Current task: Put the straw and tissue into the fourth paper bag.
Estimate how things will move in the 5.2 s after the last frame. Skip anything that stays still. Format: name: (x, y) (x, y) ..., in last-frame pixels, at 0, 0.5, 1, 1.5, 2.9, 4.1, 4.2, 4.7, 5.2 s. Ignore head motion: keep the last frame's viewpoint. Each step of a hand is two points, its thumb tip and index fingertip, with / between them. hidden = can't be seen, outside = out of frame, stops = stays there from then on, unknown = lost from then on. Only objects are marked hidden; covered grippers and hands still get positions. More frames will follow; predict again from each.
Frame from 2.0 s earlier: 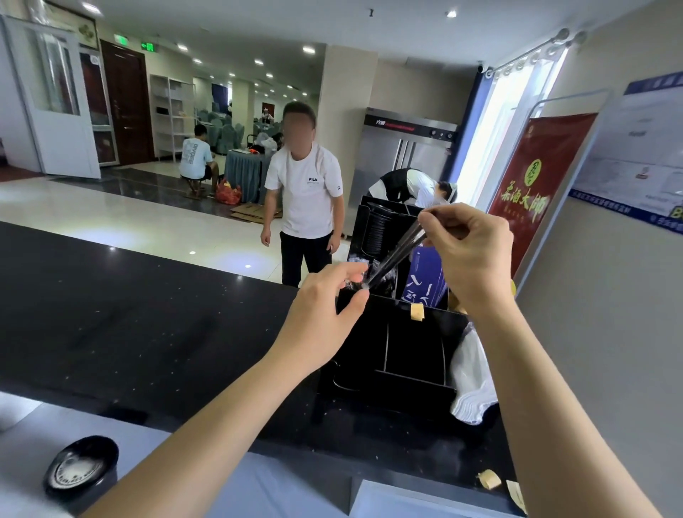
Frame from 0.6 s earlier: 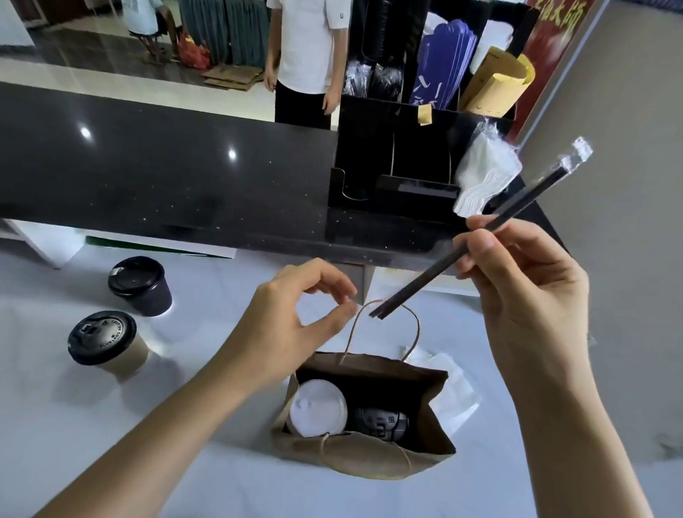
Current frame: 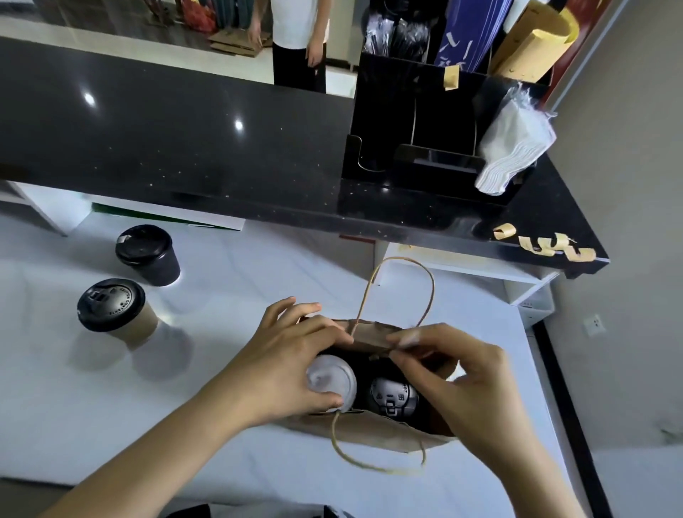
white tissue: (467, 374) (467, 374) (467, 374) (467, 374) (454, 364) (387, 338) (383, 339) (343, 367) (358, 386)
brown paper bag: (368, 395) (363, 396) (361, 392) (372, 390) (376, 382) (368, 386) stops
left hand: (344, 403)/(356, 339) (343, 418)/(355, 301) (338, 421)/(358, 312) (339, 424)/(362, 318) (340, 421)/(356, 316) (340, 418)/(353, 313) stops
right hand: (394, 363)/(392, 351) (377, 358)/(364, 345) (370, 351)/(362, 351) (355, 357)/(353, 358) (462, 391)/(454, 386) (387, 366)/(377, 359) (377, 362)/(371, 361) (348, 377)/(341, 370) (362, 350)/(357, 349)

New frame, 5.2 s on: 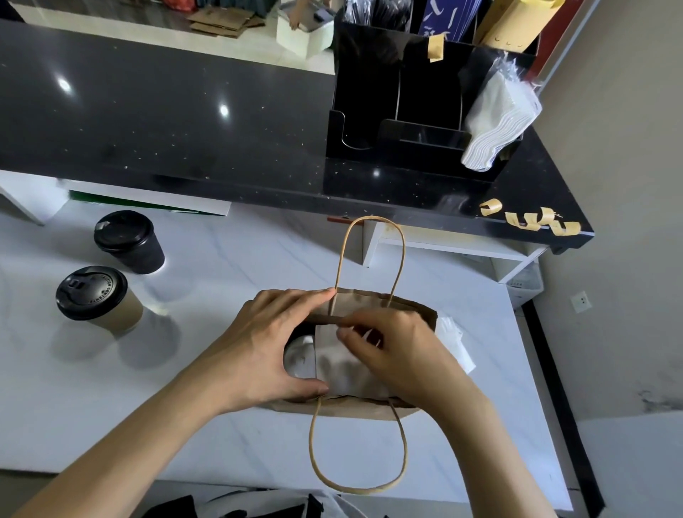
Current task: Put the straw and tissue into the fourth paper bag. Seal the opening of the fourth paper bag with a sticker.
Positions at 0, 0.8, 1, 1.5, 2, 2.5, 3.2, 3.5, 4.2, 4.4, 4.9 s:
white tissue: (455, 343) (446, 339) (446, 340) (456, 324) (359, 305) (338, 353) (356, 352) (356, 352) hidden hidden hidden
brown paper bag: (349, 360) (357, 358) (357, 358) (358, 358) (349, 361) (347, 360) (355, 362) (353, 365) (345, 374) stops
left hand: (324, 396)/(336, 291) (327, 396)/(337, 292) (328, 396)/(337, 292) (327, 397)/(337, 292) (326, 394)/(335, 290) (325, 389)/(330, 290) (276, 332)/(269, 328) (294, 408)/(288, 353) (283, 364)/(283, 336) (282, 366)/(281, 315) (341, 355)/(352, 338)
right hand: (347, 327)/(343, 327) (447, 374)/(439, 374) (451, 370)/(443, 377) (478, 302)/(474, 310) (362, 332)/(355, 327) (336, 363)/(333, 342) (458, 351)/(437, 353) (433, 369)/(412, 353) (409, 379)/(427, 358) (410, 378)/(422, 342) (403, 368)/(409, 362)

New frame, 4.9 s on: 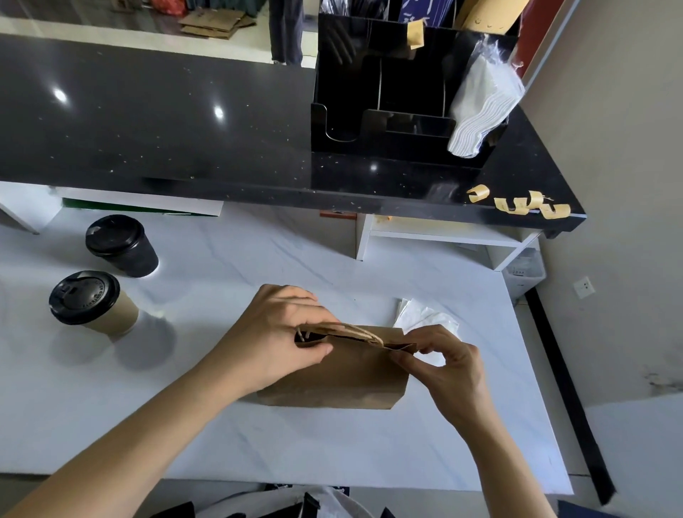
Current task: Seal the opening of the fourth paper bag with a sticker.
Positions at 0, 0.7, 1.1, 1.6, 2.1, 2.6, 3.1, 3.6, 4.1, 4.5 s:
brown paper bag: (335, 370) (339, 364) (347, 358) (348, 327) (346, 321) stops
tan sticker: (478, 193) (478, 193) (478, 193) (479, 192) (480, 181) (449, 189) (396, 268) (393, 275) (396, 290) (397, 285)
left hand: (329, 347)/(340, 330) (362, 339)/(367, 333) (373, 321)/(374, 320) (371, 301)/(374, 297) (368, 299)/(371, 289) (369, 297)/(371, 285) stops
right hand: (394, 358)/(400, 352) (397, 345)/(396, 340) (427, 293)/(418, 287) (479, 203)/(491, 190) (485, 187)/(485, 188) (446, 196)/(444, 205) (396, 272)/(395, 280) (395, 280)/(388, 289) (400, 300)/(391, 293) (424, 275)/(402, 289)

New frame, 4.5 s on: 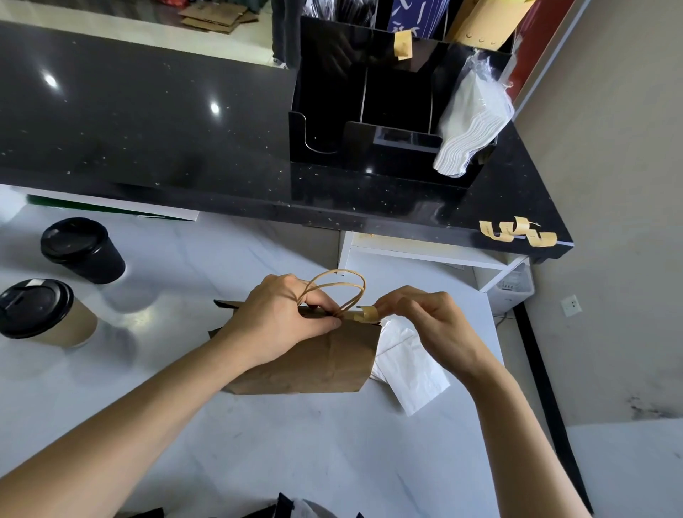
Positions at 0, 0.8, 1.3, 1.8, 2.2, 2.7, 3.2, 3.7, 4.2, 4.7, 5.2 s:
tan sticker: (368, 314) (369, 320) (364, 320) (368, 323) (369, 326) (369, 322) (370, 324) stops
left hand: (339, 321)/(342, 314) (339, 320)/(341, 312) (339, 320)/(344, 313) (339, 320)/(341, 314) (340, 321)/(342, 314) (339, 320)/(342, 311) (341, 318)/(342, 310) (341, 319)/(343, 308) (296, 339)/(306, 294) (261, 340)/(272, 311) (239, 341)/(245, 301)
right hand: (397, 305)/(373, 319) (363, 317)/(368, 316) (370, 333)/(367, 323) (368, 333)/(357, 316) (368, 335)/(354, 315) (364, 331)/(363, 314) (367, 334)/(365, 311) (375, 341)/(368, 313) (372, 347)/(367, 308) (372, 324)/(369, 314) (371, 322)/(368, 314)

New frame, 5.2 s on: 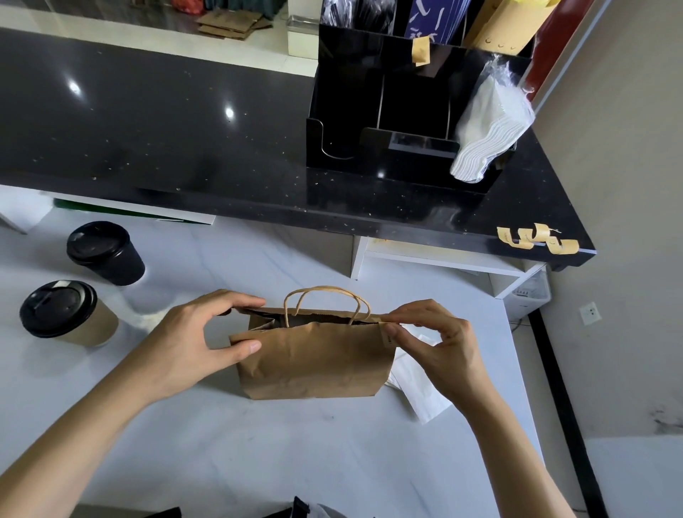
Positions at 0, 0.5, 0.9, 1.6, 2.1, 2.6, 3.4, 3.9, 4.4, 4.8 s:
brown paper bag: (316, 356) (314, 354) (312, 355) (313, 355) (313, 355) (312, 361) (302, 363) (306, 359) stops
tan sticker: (506, 236) (506, 236) (506, 236) (506, 235) (501, 232) (408, 330) (244, 325) (251, 315) (253, 325) (258, 329)
left hand: (256, 346)/(263, 306) (251, 336)/(257, 318) (248, 337)/(254, 326) (249, 340)/(256, 321) (251, 340)/(257, 327) (252, 342)/(256, 328) (246, 342)/(248, 329) (250, 340)/(247, 299) (248, 338)/(256, 323) (246, 337)/(258, 322)
right hand: (387, 329)/(384, 321) (387, 327)/(384, 321) (401, 309)/(397, 305) (524, 250)/(519, 245) (515, 241)/(515, 244) (423, 338)/(419, 335) (269, 343)/(262, 346) (279, 339)/(266, 337) (276, 341)/(265, 344) (267, 345)/(260, 345)

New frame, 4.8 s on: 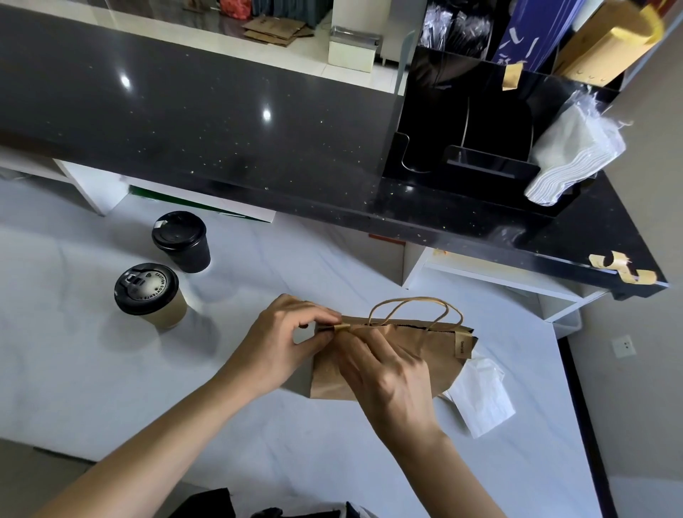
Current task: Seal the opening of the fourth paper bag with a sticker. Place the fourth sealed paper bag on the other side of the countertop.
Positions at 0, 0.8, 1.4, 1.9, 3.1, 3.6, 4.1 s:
brown paper bag: (388, 360) (390, 360) (391, 364) (391, 363) (206, 351) outside outside
tan sticker: (463, 345) (463, 345) (463, 345) (463, 345) (268, 251) outside hidden
tan sticker: (340, 327) (342, 334) (341, 333) (341, 333) (105, 286) outside hidden
left hand: (327, 333)/(341, 321) (344, 329)/(347, 318) (347, 355)/(336, 302) (354, 397)/(331, 340) (173, 425)/(79, 365) outside unknown
right hand: (352, 343)/(345, 343) (346, 364)/(341, 345) (483, 353)/(496, 335) (422, 388)/(443, 340) (279, 350)/(293, 303) outside outside

